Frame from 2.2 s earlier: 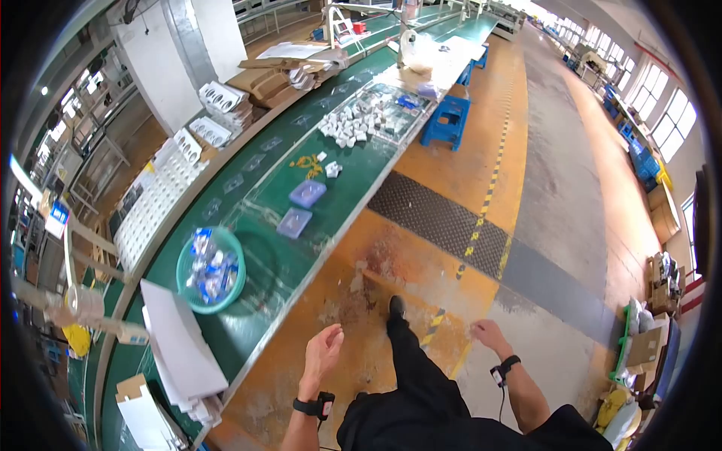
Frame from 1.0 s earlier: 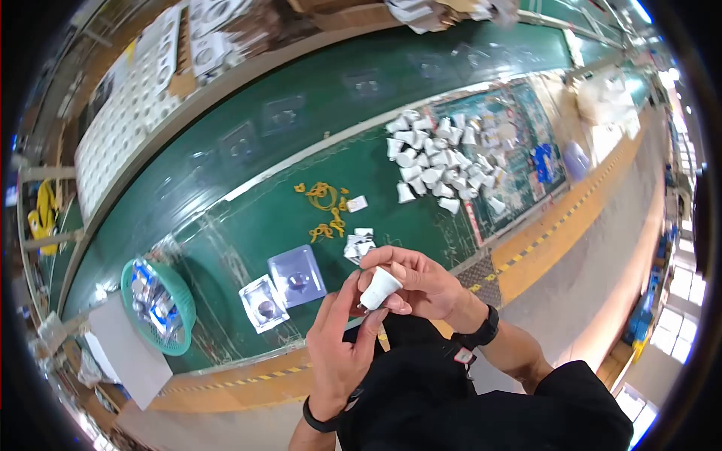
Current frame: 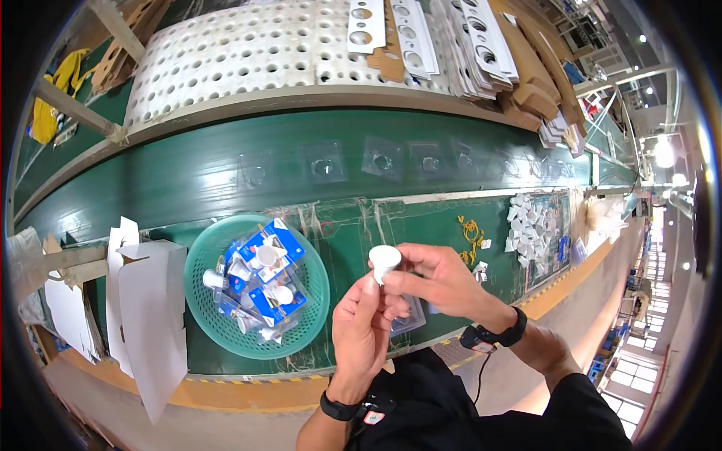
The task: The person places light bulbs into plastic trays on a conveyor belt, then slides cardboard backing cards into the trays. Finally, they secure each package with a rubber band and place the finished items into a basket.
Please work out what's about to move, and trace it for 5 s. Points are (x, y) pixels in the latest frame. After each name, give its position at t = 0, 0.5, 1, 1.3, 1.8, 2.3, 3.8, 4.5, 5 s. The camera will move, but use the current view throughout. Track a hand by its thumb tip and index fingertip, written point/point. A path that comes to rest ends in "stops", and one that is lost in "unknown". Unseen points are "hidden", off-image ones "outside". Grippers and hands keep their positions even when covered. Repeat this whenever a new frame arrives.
white light bulb: (384, 262) (290, 174) (258, 176) stops
left hand: (368, 283)/(390, 271) (266, 355)/(264, 344) (249, 352)/(243, 343) (240, 361)/(234, 353) (338, 364)/(343, 356) (463, 301)/(458, 298) (301, 316)/(301, 296) (352, 241)/(345, 229) (336, 223)/(327, 216)
right hand: (389, 277)/(377, 262) (283, 186)/(285, 163) (245, 186)/(248, 169) (255, 176)/(259, 160) (488, 225)/(489, 221) (522, 260)/(525, 256) (327, 166)/(332, 157) (338, 142)/(339, 137) (304, 165)/(299, 147)

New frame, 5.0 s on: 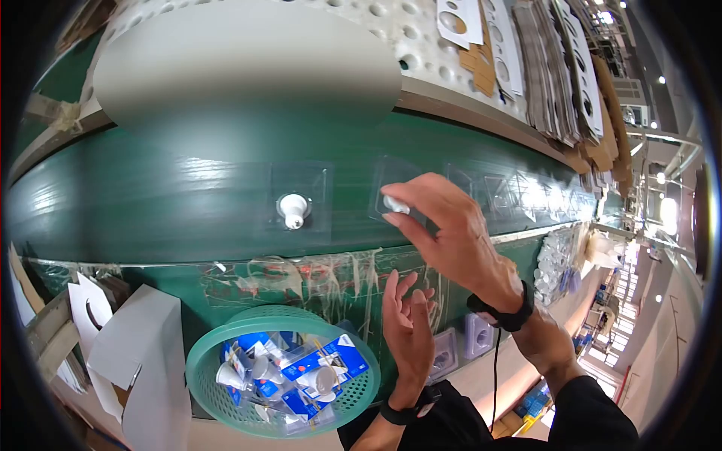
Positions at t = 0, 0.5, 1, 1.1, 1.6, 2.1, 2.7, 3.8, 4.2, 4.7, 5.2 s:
white light bulb: (293, 210) (292, 210) (298, 209) (296, 210) (301, 196) stops
white light bulb: hidden hidden hidden hidden hidden hidden hidden (549, 291) (571, 292) (565, 318) (514, 306)
white light bulb: hidden hidden hidden hidden hidden hidden hidden (540, 276) (553, 282) (578, 325) (500, 352)
white light bulb: hidden hidden hidden hidden hidden hidden hidden (539, 286) (551, 300) (577, 340) (495, 379)
left hand: (416, 296)/(393, 273) (400, 291)/(385, 272) (393, 288)/(369, 271) (384, 292)/(346, 278) (372, 280)/(325, 262) (413, 306)/(383, 286) (475, 321)/(453, 300) (536, 287)/(545, 278) (558, 284)/(549, 274) (583, 330)/(575, 309) (506, 358)/(498, 335)
right hand: (395, 221)/(394, 192) (307, 236)/(290, 218) (308, 230)/(301, 224) (307, 230)/(302, 224) (304, 246)/(312, 230) (328, 251)/(333, 236) (550, 305)/(551, 300) (564, 293)/(561, 284) (586, 299)/(587, 286) (584, 324)/(590, 312) (545, 325)/(546, 314)

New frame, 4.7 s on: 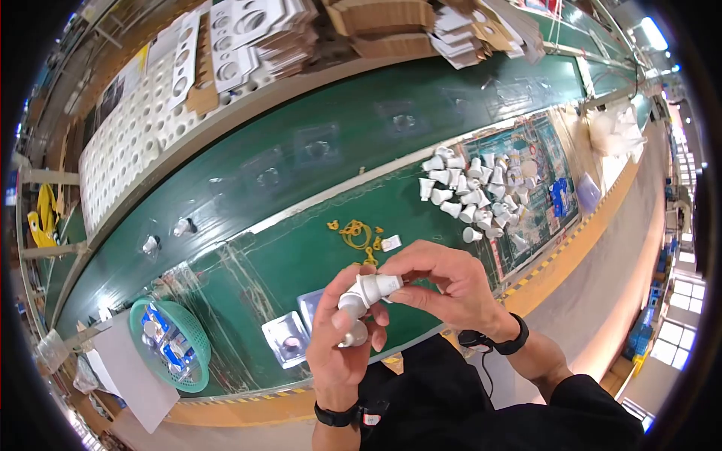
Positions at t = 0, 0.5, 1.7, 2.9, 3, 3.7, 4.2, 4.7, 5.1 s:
white light bulb: (379, 288) (216, 277) (219, 203) stops
white light bulb: (352, 302) (230, 317) (224, 300) (283, 282) (278, 276) (275, 175) (269, 182) stops
white light bulb: (354, 333) (225, 347) (221, 324) (249, 294) (251, 291) (259, 234) (271, 219) (267, 242) (292, 243)
white light bulb: hidden hidden hidden (275, 324) (267, 318) (276, 245) (281, 235) (269, 263) (299, 264)
left hand: (340, 314)/(356, 269) (200, 326)/(205, 305) (186, 299)/(211, 278) (239, 282)/(253, 263) (228, 274)/(247, 259) (241, 209)/(251, 207) (250, 202)/(265, 202) (221, 228)/(256, 210) (266, 243)/(279, 225)
right hand: (396, 298)/(385, 272) (198, 293)/(188, 281) (206, 313)/(193, 291) (259, 267)/(259, 260) (246, 259)/(247, 253) (263, 185)/(257, 173) (263, 188)/(259, 178) (254, 250)/(251, 227) (290, 241)/(287, 223)

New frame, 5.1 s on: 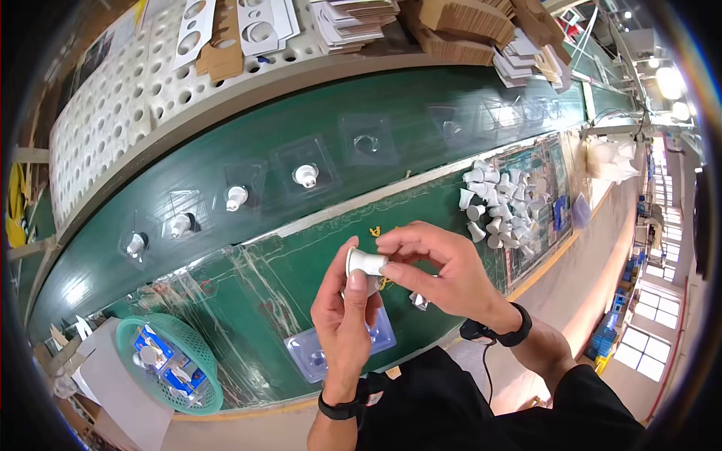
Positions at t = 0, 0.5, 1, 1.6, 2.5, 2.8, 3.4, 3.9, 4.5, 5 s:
white light bulb: (364, 263) (393, 150) (366, 145) stops
white light bulb: (371, 286) hidden hidden (399, 236) (515, 192) (463, 127) (454, 128) stops
white light bulb: hidden hidden hidden hidden hidden hidden hidden (458, 201) (596, 237) (552, 173)
left hand: (356, 272)/(354, 243) (359, 219)/(341, 198) (382, 178)/(363, 159) (377, 211)/(374, 185) (527, 239)/(505, 218) (482, 240)/(470, 228) (465, 226)/(453, 216) (476, 198)/(462, 190) (611, 243)/(601, 220) (558, 187)/(543, 177)
right hand: (390, 270)/(383, 246) (404, 161)/(404, 146) (372, 154)/(370, 143) (416, 230)/(401, 202) (546, 201)/(540, 191) (482, 137)/(481, 128) (501, 145)/(499, 137) (560, 217)/(558, 207) (612, 247)/(617, 227) (570, 180)/(568, 166)

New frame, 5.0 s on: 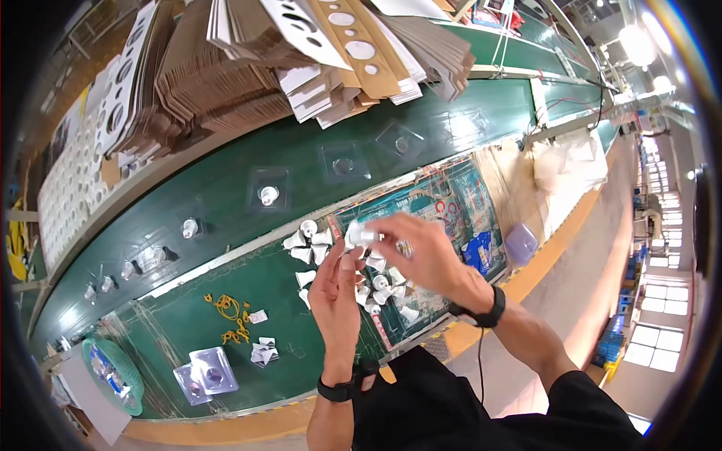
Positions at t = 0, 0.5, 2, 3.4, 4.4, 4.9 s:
white light bulb: (361, 235) (348, 163) (343, 167) stops
white light bulb: hidden hidden (340, 251) (454, 215) (519, 266) (471, 222)
left hand: (349, 259)/(345, 243) (298, 274)/(300, 264) (347, 259)/(324, 231) (467, 206)/(446, 186) (535, 270)/(496, 215) (476, 218)/(455, 195)
right hand: (378, 245)/(370, 226) (349, 168)/(348, 156) (356, 242)/(345, 233) (488, 206)/(471, 199) (541, 267)/(536, 241) (504, 222)/(491, 206)

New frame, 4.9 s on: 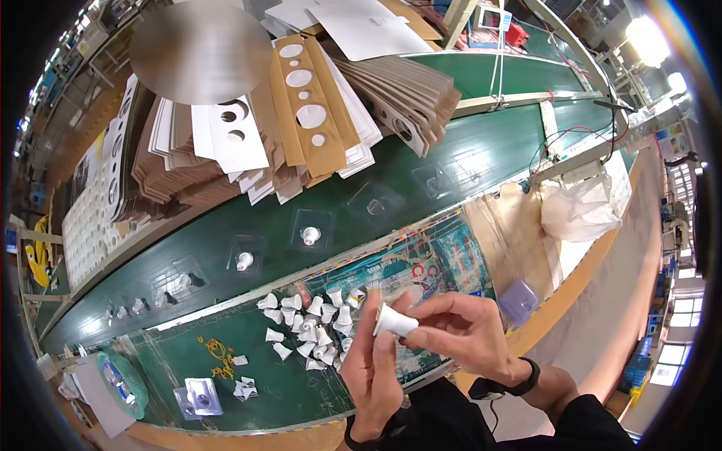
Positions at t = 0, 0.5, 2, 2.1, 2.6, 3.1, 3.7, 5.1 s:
white light bulb: (394, 322) (392, 310) (413, 204) (393, 206) (377, 205) stops
white light bulb: hidden hidden hidden hidden hidden hidden (265, 313) (426, 258)
left hand: (380, 330)/(373, 296) (366, 327)/(340, 286) (409, 298)/(403, 281) (408, 292)/(400, 276) (379, 231)/(382, 223) (371, 261)/(367, 249) (276, 321)/(270, 306) (414, 294)/(397, 271)
right hand: (414, 338)/(409, 313) (410, 320)/(407, 302) (422, 218)/(423, 206) (403, 216)/(403, 205) (383, 216)/(380, 205) (401, 219)/(398, 213) (324, 332)/(320, 326) (445, 264)/(437, 251)

